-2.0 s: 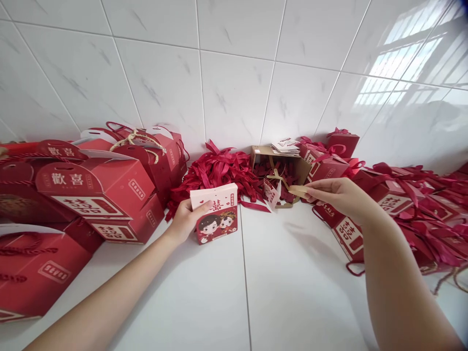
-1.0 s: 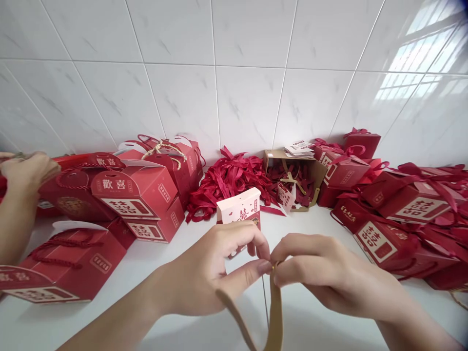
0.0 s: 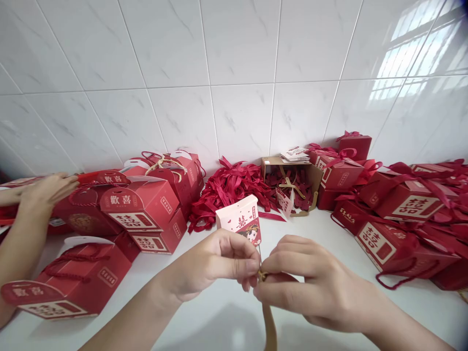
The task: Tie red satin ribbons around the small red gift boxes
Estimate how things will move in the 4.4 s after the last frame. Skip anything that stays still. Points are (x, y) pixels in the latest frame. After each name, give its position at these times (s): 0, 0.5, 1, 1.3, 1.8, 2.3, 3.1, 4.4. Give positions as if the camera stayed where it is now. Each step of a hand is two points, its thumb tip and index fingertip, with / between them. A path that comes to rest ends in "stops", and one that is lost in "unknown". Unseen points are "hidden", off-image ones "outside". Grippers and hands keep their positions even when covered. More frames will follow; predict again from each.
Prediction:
pink and red gift box with cartoon couple: (240, 220) (240, 231) (247, 234) (255, 248) (258, 244) (261, 245) (268, 250) (271, 248)
tan handle strap: (268, 320) (259, 329) (236, 264) (233, 264) (242, 281) (244, 299) (230, 212) (234, 240)
left hand: (264, 268)/(257, 278) (236, 218)/(224, 192) (242, 218)/(239, 217) (248, 224)/(241, 228) (247, 242)/(255, 237) (249, 247)/(257, 245) (224, 209)/(224, 203) (247, 237)/(256, 230)
right hand: (272, 288)/(258, 300) (283, 259)/(256, 276) (275, 241)/(267, 249) (277, 240)/(267, 249) (279, 241)/(264, 251) (272, 235)/(299, 218) (264, 235)/(278, 239) (261, 247)/(269, 247)

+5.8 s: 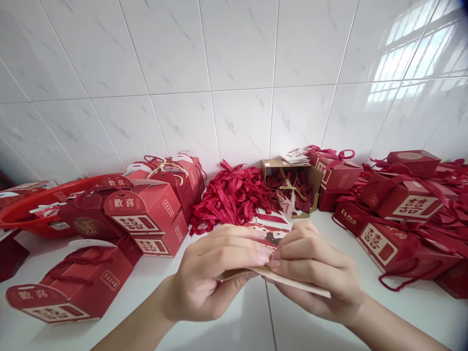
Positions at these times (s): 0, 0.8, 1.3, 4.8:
pink and red gift box with cartoon couple: (269, 249) (259, 270) (263, 285) hidden
tan handle strap: (245, 272) (233, 253) (237, 250) hidden
small red gift box with rope handles: (76, 282) (76, 282) (76, 282) (194, 314)
left hand: (254, 272)/(275, 263) (247, 251)/(259, 243) (249, 253)/(250, 236) (187, 317)/(209, 258)
right hand: (278, 274)/(272, 272) (262, 258)/(261, 250) (265, 257)/(262, 257) (294, 260)/(281, 244)

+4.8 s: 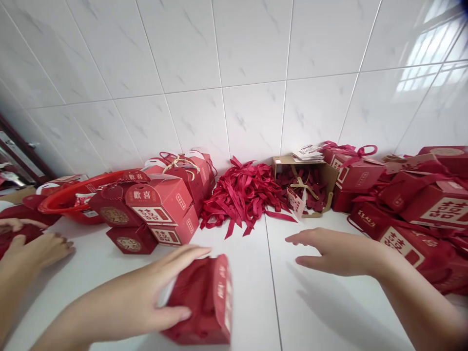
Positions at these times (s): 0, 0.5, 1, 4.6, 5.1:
small red gift box with rope handles: (201, 300) (261, 268) (257, 266) (257, 256) (257, 256)
left hand: (196, 303)/(216, 250) (239, 239)/(233, 237) (229, 257)/(228, 259) (245, 249)/(256, 243) (245, 248)/(257, 240)
right hand: (302, 258)/(289, 241) (282, 257)/(276, 257) (309, 251)/(298, 255) unknown

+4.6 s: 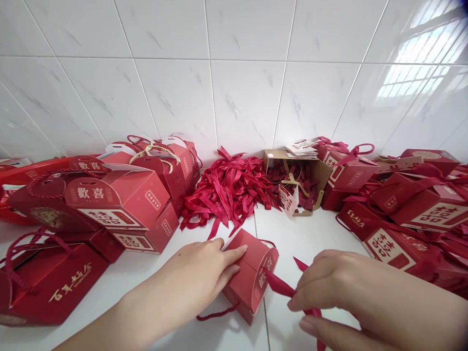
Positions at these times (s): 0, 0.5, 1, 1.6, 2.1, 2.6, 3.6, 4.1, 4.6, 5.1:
small red gift box with rope handles: (249, 275) (248, 276) (249, 276) (253, 276) (252, 277) (242, 275) (252, 288) stops
red satin ribbon: hidden hidden (282, 284) (298, 308) (309, 321) (289, 277) (276, 280) (266, 251) (271, 235) (255, 258)
left hand: (233, 264)/(246, 253) (233, 263)/(248, 250) (233, 265)/(248, 250) (244, 246)/(255, 255) (235, 232)/(234, 203) (224, 228)/(227, 205) (234, 246)/(234, 212) (205, 243)/(198, 251) (232, 261)/(233, 258) (202, 303)/(200, 273)

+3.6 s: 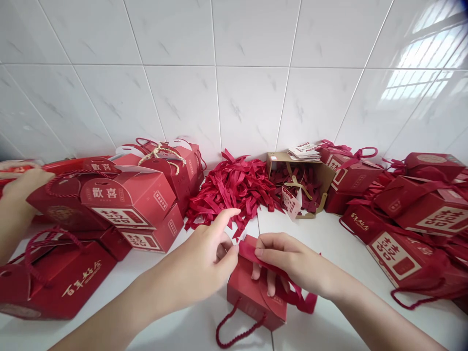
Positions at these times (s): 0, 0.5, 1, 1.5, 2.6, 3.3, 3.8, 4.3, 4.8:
small red gift box with rope handles: (257, 287) (257, 284) (257, 284) (257, 284) (257, 286) (262, 286) (261, 273) (270, 268) (272, 270)
red satin ribbon: (282, 278) (271, 251) (275, 235) (260, 257) (268, 260) (262, 264) (261, 254) (268, 253) (272, 253)
left hand: (240, 244)/(240, 212) (211, 242)/(204, 250) (238, 259)/(238, 257) (208, 300)/(205, 272) (239, 261)/(221, 252) (222, 273)/(208, 259) (234, 254)/(213, 257) (231, 257)/(213, 255) (232, 259)/(217, 253)
right hand: (255, 252)/(261, 267) (272, 228)/(272, 235) (295, 262)/(295, 270) (291, 271)/(291, 285) (304, 265)/(313, 289) (290, 257)/(296, 280) (296, 258)/(286, 267) (299, 258)/(301, 280) (298, 255)/(297, 275)

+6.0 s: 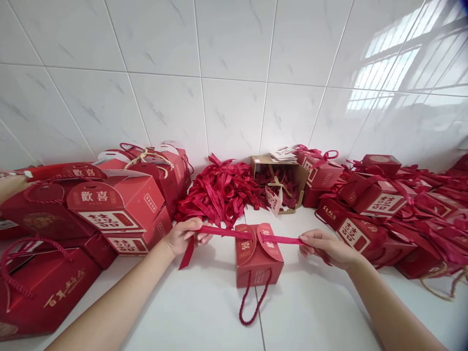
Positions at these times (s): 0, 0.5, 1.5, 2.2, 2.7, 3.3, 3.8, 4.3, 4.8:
small red gift box with rope handles: (258, 255) (265, 261) (273, 318) (273, 318) (273, 318) (273, 318) (273, 318) (252, 274) (255, 278)
red satin ribbon: (257, 237) (256, 230) (277, 227) (275, 241) (279, 254) (263, 256) (259, 256) (250, 253) (250, 256)
left hand: (203, 228)/(189, 241) (180, 172)/(183, 193) (225, 164)/(224, 163) (228, 163)/(237, 169) (235, 155)/(235, 166) (256, 196)/(255, 199) (242, 197)/(242, 188) (156, 265)/(168, 263) (240, 253)/(217, 252)
right hand: (301, 239)/(312, 254) (316, 198)/(308, 201) (310, 165)/(303, 167) (309, 164)/(303, 164) (306, 156)/(300, 163) (269, 185)/(251, 190) (275, 208)/(253, 196) (332, 250)/(343, 265) (270, 264)/(263, 222)

